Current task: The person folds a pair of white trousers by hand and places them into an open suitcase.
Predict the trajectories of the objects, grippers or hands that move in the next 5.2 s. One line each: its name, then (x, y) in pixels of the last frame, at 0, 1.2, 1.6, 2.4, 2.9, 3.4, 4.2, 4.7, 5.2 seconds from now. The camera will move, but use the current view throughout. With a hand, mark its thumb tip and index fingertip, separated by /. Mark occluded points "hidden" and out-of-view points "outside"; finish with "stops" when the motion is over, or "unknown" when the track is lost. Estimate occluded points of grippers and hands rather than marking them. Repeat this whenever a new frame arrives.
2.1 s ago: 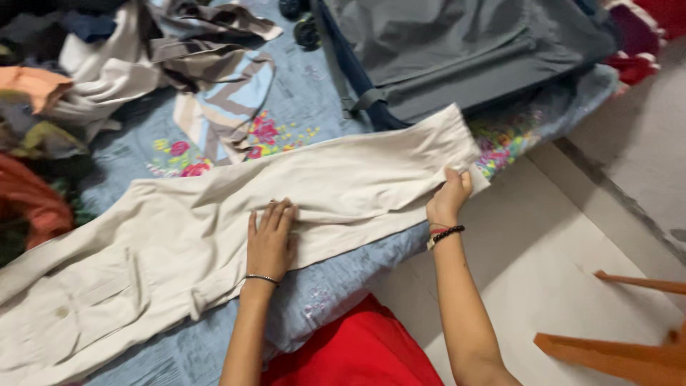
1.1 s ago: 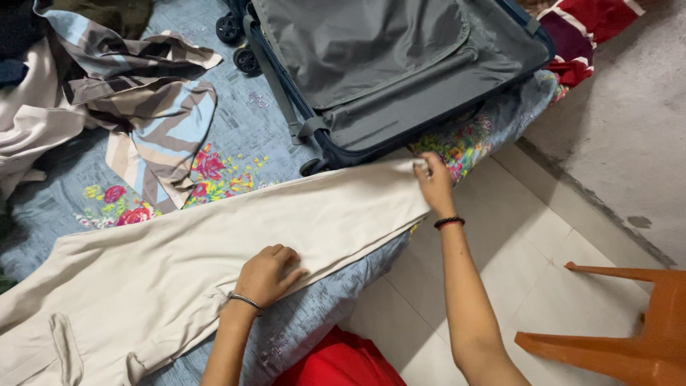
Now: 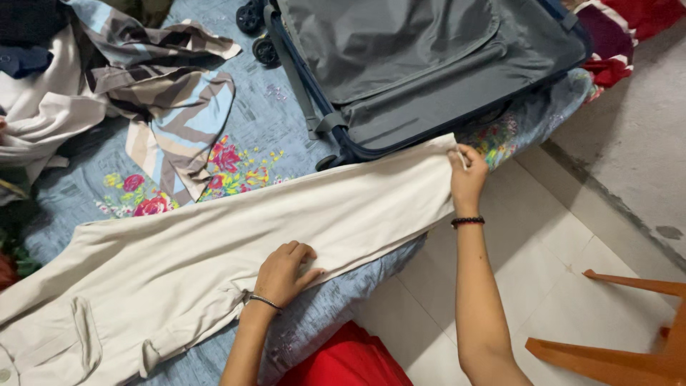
white cargo trousers: (171, 265) (170, 276) (160, 279) (176, 285) (170, 291) (176, 290) (190, 277) (192, 271) (172, 279)
left hand: (320, 270)/(310, 257) (299, 275)/(311, 265) (279, 284)/(291, 259) (162, 361)/(140, 329) outside/(63, 365) outside outside outside (8, 335)/outside
right hand: (449, 156)/(452, 150) (431, 215)/(423, 207) (435, 214)/(420, 202) (237, 310)/(226, 302) (185, 360)/(160, 340) (154, 381)/(126, 366) (80, 235)/(84, 214) (92, 207)/(110, 204) outside/(39, 381)

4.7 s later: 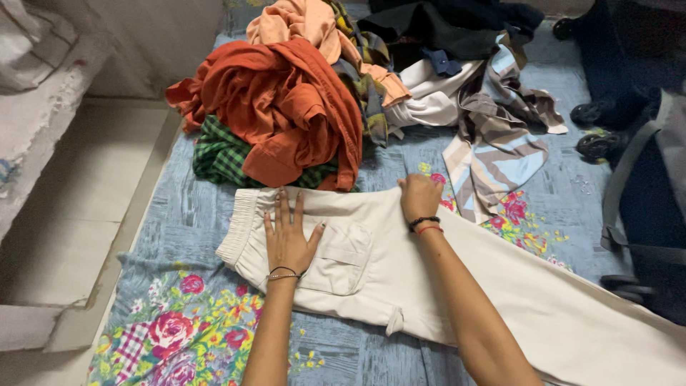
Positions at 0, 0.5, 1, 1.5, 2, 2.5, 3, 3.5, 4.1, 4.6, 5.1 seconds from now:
white cargo trousers: (445, 273) (447, 272) (440, 273) (440, 279) (427, 262) (438, 261) (447, 257) (457, 256) (439, 258) stops
left hand: (323, 225)/(298, 192) (324, 226)/(299, 193) (334, 232)/(320, 211) (405, 256)/(401, 225) (434, 280)/(425, 243) (524, 302)/(512, 264) (571, 335)/(578, 303) (648, 372)/(671, 340) (647, 380)/(656, 348) outside/(640, 364) (617, 385)/(632, 365)
right hand: (399, 180)/(408, 185) (341, 308)/(330, 270) (419, 313)/(414, 275) (443, 312)/(441, 280) (581, 330)/(603, 308) (567, 329)/(588, 306) outside outside (667, 345)/outside outside/(677, 379) outside/(664, 384)

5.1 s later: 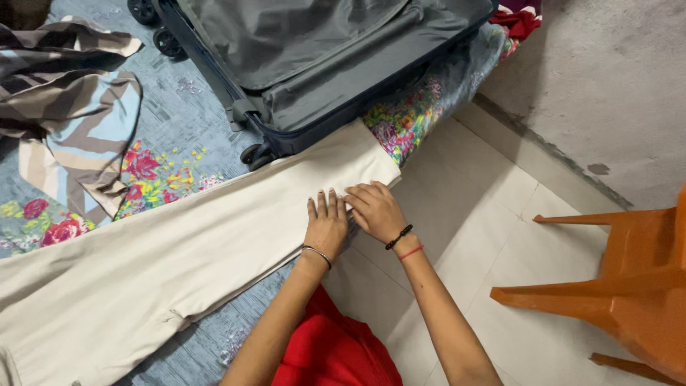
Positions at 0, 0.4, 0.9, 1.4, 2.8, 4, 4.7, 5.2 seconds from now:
white cargo trousers: (91, 292) (92, 290) (94, 286) (104, 302) (114, 312) (104, 322) (103, 320) (98, 321)
left hand: (340, 218)/(338, 196) (339, 221)/(342, 195) (342, 223)/(347, 197) (300, 246)/(304, 215) outside/(105, 356) outside outside outside
right hand: (352, 211)/(346, 198) (386, 181)/(375, 166) (393, 189)/(377, 171) (332, 225)/(317, 216) (190, 349)/(164, 347) outside outside/(94, 384) (125, 380)/(103, 378)

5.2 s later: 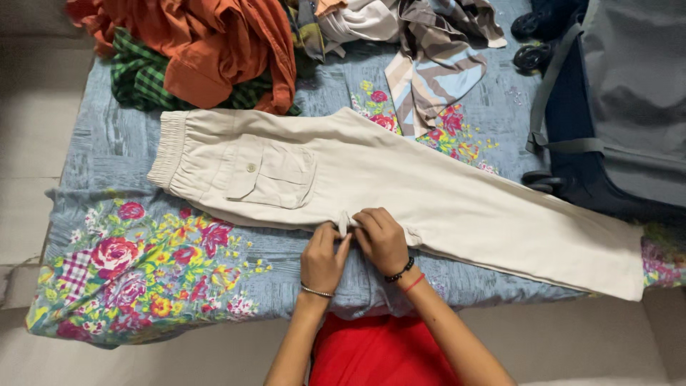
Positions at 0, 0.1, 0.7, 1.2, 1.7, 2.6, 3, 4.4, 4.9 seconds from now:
left hand: (348, 237)/(336, 235) (347, 232)/(337, 227) (349, 229)/(340, 221) (352, 230)/(347, 226) (333, 204)/(331, 212) (300, 197)/(297, 200) (305, 164)/(294, 149) (270, 174)/(246, 124) (327, 229)/(322, 181)
right hand: (358, 229)/(357, 216) (358, 227)/(358, 214) (356, 212)/(353, 206) (363, 209)/(357, 202) (348, 232)/(369, 231) (372, 183)/(375, 166) (359, 104)/(363, 114) (336, 181)/(334, 149) (370, 238)/(358, 208)

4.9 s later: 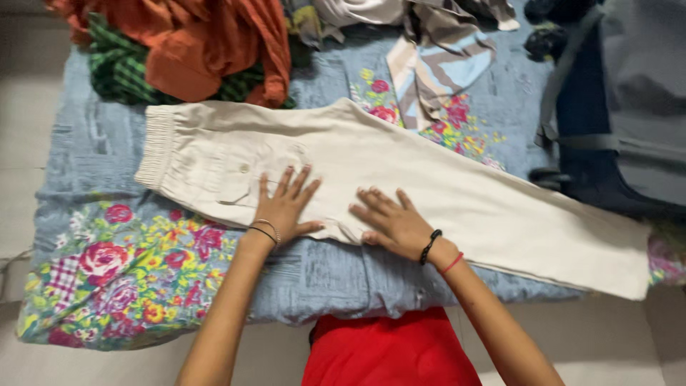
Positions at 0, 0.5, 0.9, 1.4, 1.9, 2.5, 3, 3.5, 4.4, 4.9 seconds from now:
white cargo trousers: (384, 182) (379, 177) (390, 178) (386, 176) (381, 171) (369, 171) (377, 168) (385, 163) (387, 169) (402, 167)
left hand: (323, 229)/(318, 179) (361, 240)/(380, 206) (393, 228)/(409, 206) (395, 237)/(415, 209) (425, 230)/(441, 213) (501, 262)/(505, 245) (499, 257)/(520, 243) (506, 265)/(522, 250) (569, 256)/(577, 216) (564, 263)/(575, 214)
right hand: (366, 239)/(354, 207) (436, 239)/(435, 209) (438, 240)/(435, 221) (471, 251)/(463, 232) (529, 257)/(516, 234) (595, 279)/(585, 254) (617, 283)/(614, 267) (620, 289)/(616, 274) (611, 218)/(615, 220) (592, 235)/(608, 233)

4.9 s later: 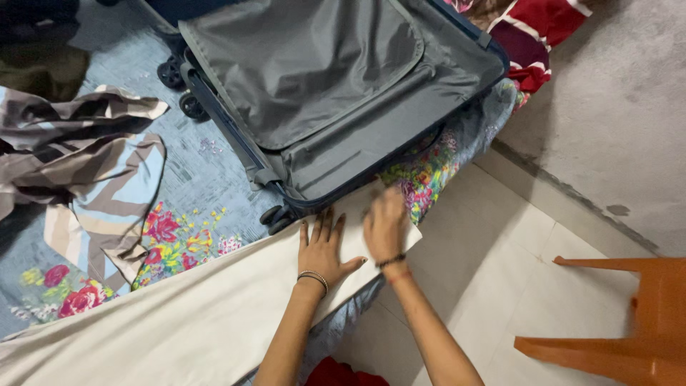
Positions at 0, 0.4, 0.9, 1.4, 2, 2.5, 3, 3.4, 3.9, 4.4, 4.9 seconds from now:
white cargo trousers: (123, 348) (117, 347) (121, 366) (123, 373) (120, 373) (118, 373) (122, 376) (129, 372) (130, 380) (132, 373) (157, 357)
left hand: (363, 260)/(340, 213) (348, 265)/(325, 225) (291, 302)/(272, 266) (252, 360)/(221, 312) (204, 382)/(202, 349) outside/(166, 378) outside outside outside (50, 385)/(29, 367) (61, 373)/(29, 357)
right hand: (365, 217)/(373, 206) (358, 230)/(365, 209) (312, 270)/(307, 237) (303, 285)/(296, 254) (241, 365)/(217, 359) (220, 378)/(215, 366) (208, 376)/(222, 370) (212, 385)/(223, 379) (180, 379)/(168, 357) (83, 364)/(62, 344) (41, 307)/(60, 298)

